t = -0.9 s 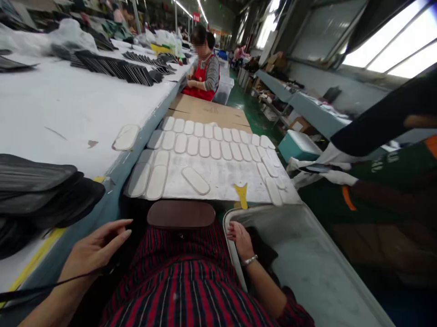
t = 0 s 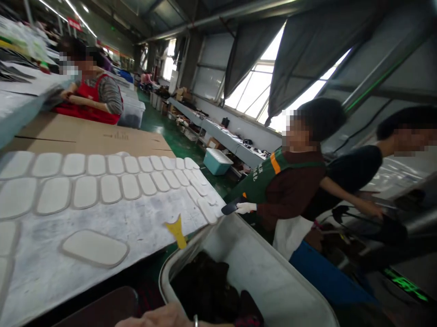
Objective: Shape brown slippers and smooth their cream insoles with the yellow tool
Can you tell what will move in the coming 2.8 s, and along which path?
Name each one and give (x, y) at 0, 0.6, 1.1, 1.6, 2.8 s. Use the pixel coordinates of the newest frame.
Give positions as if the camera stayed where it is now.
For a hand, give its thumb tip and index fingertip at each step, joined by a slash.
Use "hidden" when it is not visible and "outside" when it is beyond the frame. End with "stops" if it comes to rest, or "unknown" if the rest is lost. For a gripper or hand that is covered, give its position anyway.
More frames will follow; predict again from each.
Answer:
brown slipper sole: (102, 311) outside outside outside hidden

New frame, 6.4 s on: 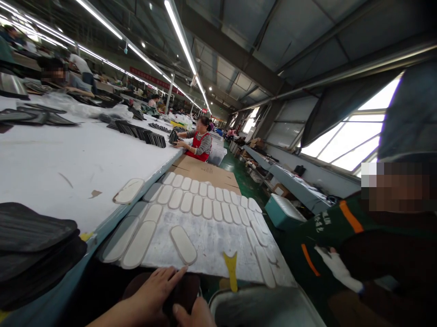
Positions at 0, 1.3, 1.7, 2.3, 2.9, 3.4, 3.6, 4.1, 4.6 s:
brown slipper sole: (171, 292) hidden (168, 290) (163, 289) (163, 286) (170, 290) stops

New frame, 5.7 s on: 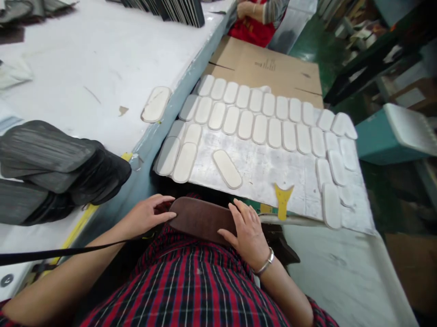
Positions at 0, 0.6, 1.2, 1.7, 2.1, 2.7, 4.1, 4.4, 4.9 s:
brown slipper sole: (207, 220) (200, 221) (204, 223) (203, 221) (203, 222) (196, 218) (189, 221) stops
left hand: (174, 213)/(175, 201) (168, 212)/(174, 206) (197, 229)/(180, 235) unknown
right hand: (222, 229)/(230, 205) (208, 232)/(213, 205) (202, 241)/(212, 204) (202, 243)/(213, 205) (199, 243)/(209, 205) (187, 240)/(197, 202) (180, 236)/(186, 203) (178, 235)/(186, 201) (177, 231)/(187, 200)

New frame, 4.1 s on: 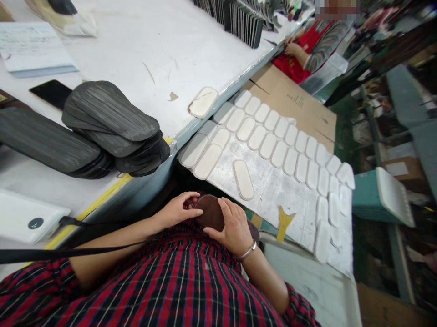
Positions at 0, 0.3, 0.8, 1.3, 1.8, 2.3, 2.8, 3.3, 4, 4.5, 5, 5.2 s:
brown slipper sole: (218, 218) (220, 217) (219, 218) (227, 222) (236, 227) (230, 222) (228, 221) (237, 221) (243, 232) (229, 220) stops
left hand: (202, 211)/(201, 198) (205, 207)/(206, 199) (203, 218)/(207, 198) (202, 210)/(211, 197) (213, 233)/(221, 217) (216, 232)/(225, 221) (219, 207)/(219, 204) (246, 234)/(229, 235) (257, 240)/(249, 245) (212, 211)/(201, 218) (208, 207)/(195, 215) (208, 206)/(195, 215)
right hand: (207, 229)/(218, 200) (206, 228)/(218, 199) (206, 224)/(219, 198) (227, 246)/(239, 222) (237, 251)/(255, 219) (229, 240)/(242, 212) (236, 225)/(240, 213) (224, 236)/(242, 204) (254, 234)/(252, 230) (228, 242)/(238, 208) (226, 238)/(235, 207) (224, 237)/(234, 207)

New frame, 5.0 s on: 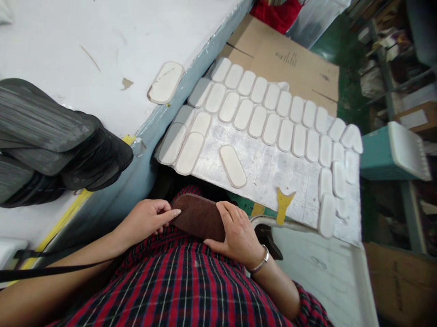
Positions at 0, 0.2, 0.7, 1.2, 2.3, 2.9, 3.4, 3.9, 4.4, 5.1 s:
left hand: (181, 211)/(169, 222) (181, 211)/(169, 222) (180, 210)/(169, 221) (179, 213)/(167, 222) (185, 207)/(186, 193) (198, 243)/(206, 236) (201, 242)/(204, 233) (203, 243)/(209, 238) (204, 245)/(207, 241) (211, 237)/(216, 225)
right hand: (208, 241)/(216, 204) (205, 241)/(214, 204) (203, 240)/(212, 204) (199, 241)/(211, 203) (204, 232)/(210, 201) (233, 211)/(228, 214) (224, 212)/(219, 210) (221, 210)/(221, 214) (221, 210)/(222, 214) (218, 240)/(219, 237)

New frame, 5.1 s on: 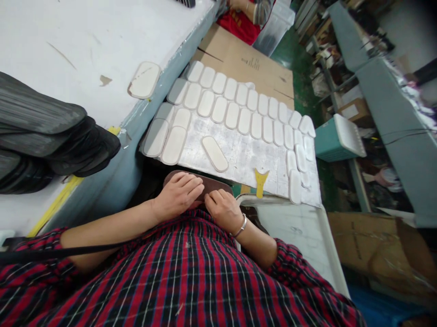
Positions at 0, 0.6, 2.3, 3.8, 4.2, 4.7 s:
left hand: (200, 200)/(203, 191) (200, 200)/(202, 183) (192, 211)/(206, 192) (194, 207)/(202, 203) (205, 210)/(208, 208) (211, 212)/(222, 205)

